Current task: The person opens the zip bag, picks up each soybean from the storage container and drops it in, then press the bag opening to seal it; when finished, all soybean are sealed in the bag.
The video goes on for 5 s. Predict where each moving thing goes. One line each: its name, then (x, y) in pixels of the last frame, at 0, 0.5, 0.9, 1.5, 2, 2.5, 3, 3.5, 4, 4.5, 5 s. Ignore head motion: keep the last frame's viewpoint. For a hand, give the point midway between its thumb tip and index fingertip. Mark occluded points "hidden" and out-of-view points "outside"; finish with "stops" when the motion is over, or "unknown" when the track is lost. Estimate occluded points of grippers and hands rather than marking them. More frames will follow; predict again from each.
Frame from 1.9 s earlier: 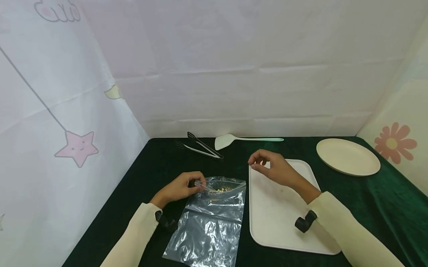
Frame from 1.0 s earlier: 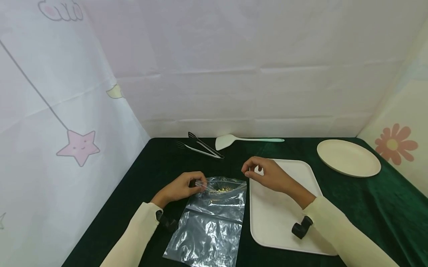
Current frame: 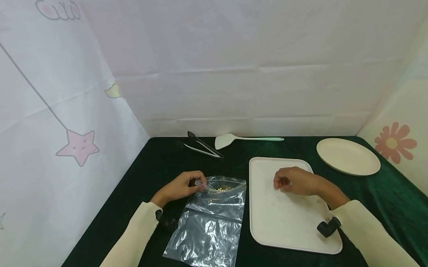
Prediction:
yellow soybean: (280, 190) (279, 188) (271, 177) (254, 172) (240, 176) hidden hidden hidden hidden hidden hidden
yellow soybean: (298, 192) (298, 192) (298, 192) (298, 192) (298, 192) (298, 192) (298, 192) (298, 192) (298, 190) (291, 180) (279, 166)
right hand: (274, 189) (274, 188) (265, 178) (249, 171) (235, 174) (237, 175) (261, 174) (285, 181) (291, 189) (285, 180) (273, 166)

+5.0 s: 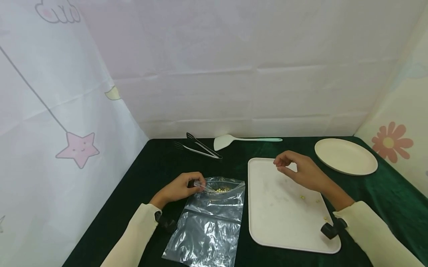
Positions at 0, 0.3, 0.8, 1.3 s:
yellow soybean: (277, 167) (265, 166) (245, 171) (237, 176)
right hand: (271, 167) (259, 165) (240, 170) (232, 175)

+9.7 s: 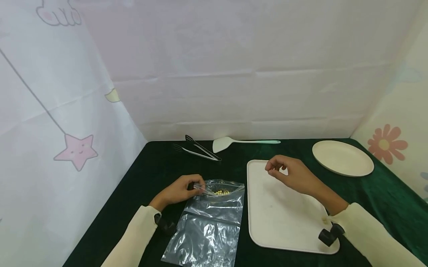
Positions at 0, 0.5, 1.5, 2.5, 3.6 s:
yellow soybean: (324, 220) (324, 220) (322, 218) (283, 188) (237, 175)
right hand: (263, 172) (283, 183) (313, 217) (278, 187) (232, 174)

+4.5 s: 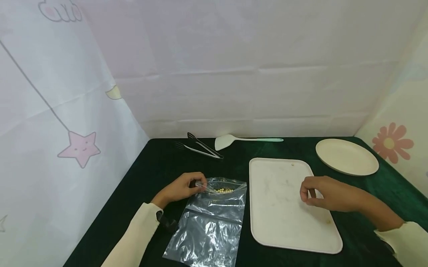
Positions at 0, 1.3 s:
yellow soybean: (328, 222) (292, 181)
right hand: (299, 201) (287, 181)

